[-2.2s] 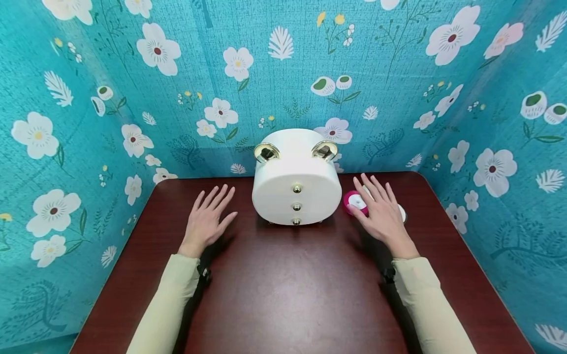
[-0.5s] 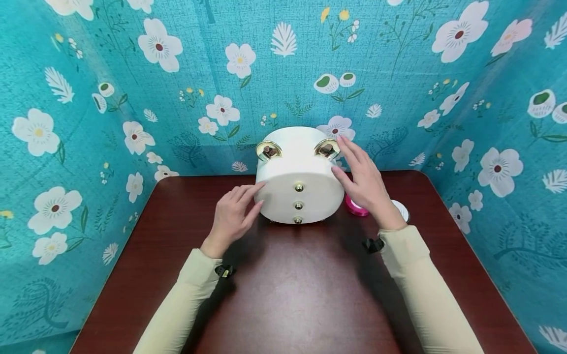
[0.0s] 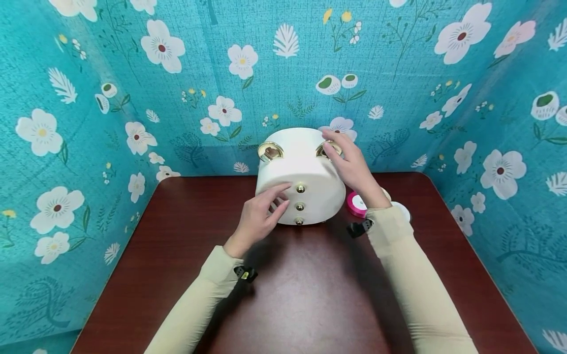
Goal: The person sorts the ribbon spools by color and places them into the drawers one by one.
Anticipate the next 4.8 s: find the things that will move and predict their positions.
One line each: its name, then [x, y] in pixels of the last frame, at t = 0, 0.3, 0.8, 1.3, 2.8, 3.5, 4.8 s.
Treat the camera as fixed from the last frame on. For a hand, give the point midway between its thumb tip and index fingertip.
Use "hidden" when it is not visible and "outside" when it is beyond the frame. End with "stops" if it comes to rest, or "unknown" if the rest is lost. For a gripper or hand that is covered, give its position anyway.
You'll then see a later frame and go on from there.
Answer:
white arched top drawer with gold knob: [300, 185] [300, 185] [300, 185] [301, 184] [302, 188] [301, 191] [301, 198]
left hand: [294, 194] [303, 193] [308, 190] [308, 189] [308, 196] [307, 201] [308, 215]

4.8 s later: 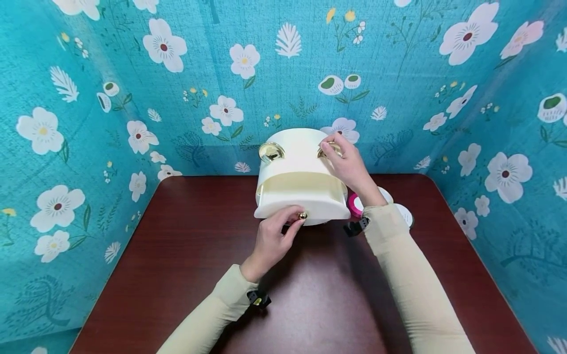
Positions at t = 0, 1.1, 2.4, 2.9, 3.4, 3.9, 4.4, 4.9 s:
right hand: [326, 144] [326, 144] [327, 144] [326, 144] [326, 141] [353, 151] [371, 169] [382, 179]

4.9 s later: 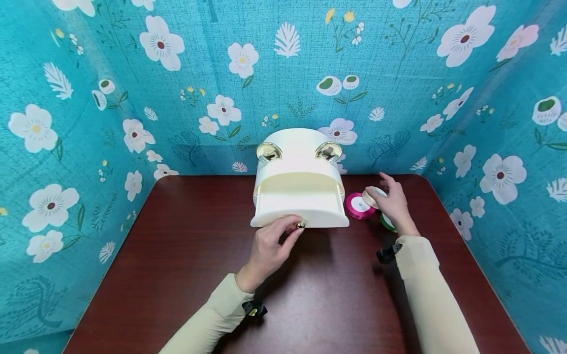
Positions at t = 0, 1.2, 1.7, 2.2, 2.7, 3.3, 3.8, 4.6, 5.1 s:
cream ribbon spool: [374, 197] [372, 195] [372, 195] [374, 194] [370, 181] [352, 174] [325, 181] [307, 189] [303, 195]
right hand: [380, 179] [378, 193] [379, 194] [380, 192] [375, 178] [354, 170] [328, 178] [310, 188] [305, 193]

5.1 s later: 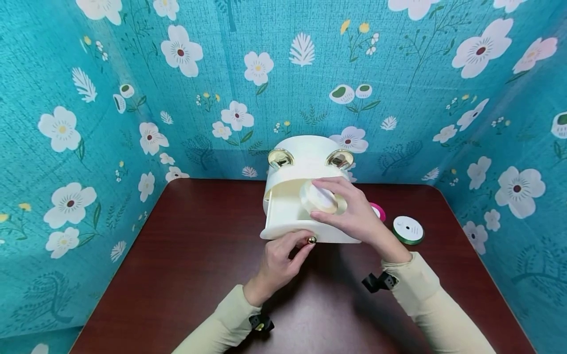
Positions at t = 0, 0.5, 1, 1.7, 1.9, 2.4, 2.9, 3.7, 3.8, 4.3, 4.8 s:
cream ribbon spool: [318, 200] [314, 202] [314, 204] [310, 209] stops
right hand: [317, 199] [312, 200] [312, 202] [310, 208] [310, 209] [311, 210] [310, 210] [318, 197] [325, 192] [351, 177] [350, 161]

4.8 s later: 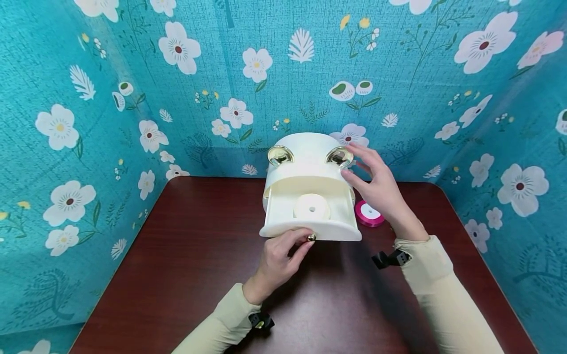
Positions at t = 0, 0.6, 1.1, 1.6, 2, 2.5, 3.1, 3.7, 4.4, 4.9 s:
white arched top drawer with gold knob: [310, 217] [310, 213] [310, 209] [310, 207] [310, 203] [309, 200] [309, 198] [309, 198] stops
cream ribbon spool: [312, 208] [312, 204] [312, 199] [311, 196] [311, 191] [310, 189] [311, 187] hidden hidden hidden
left hand: [317, 239] [317, 233] [317, 226] [317, 222] [316, 216] [317, 213] [317, 210] [317, 209] [316, 203] [316, 197]

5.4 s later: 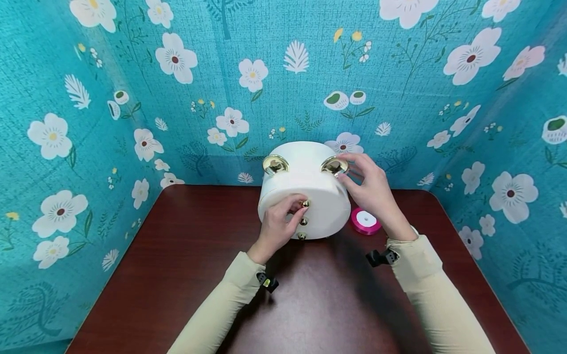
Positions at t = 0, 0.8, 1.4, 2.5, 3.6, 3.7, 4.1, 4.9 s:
left hand: [311, 204] [311, 204] [312, 205] [308, 226] [311, 224] [311, 224] [312, 225] [311, 232]

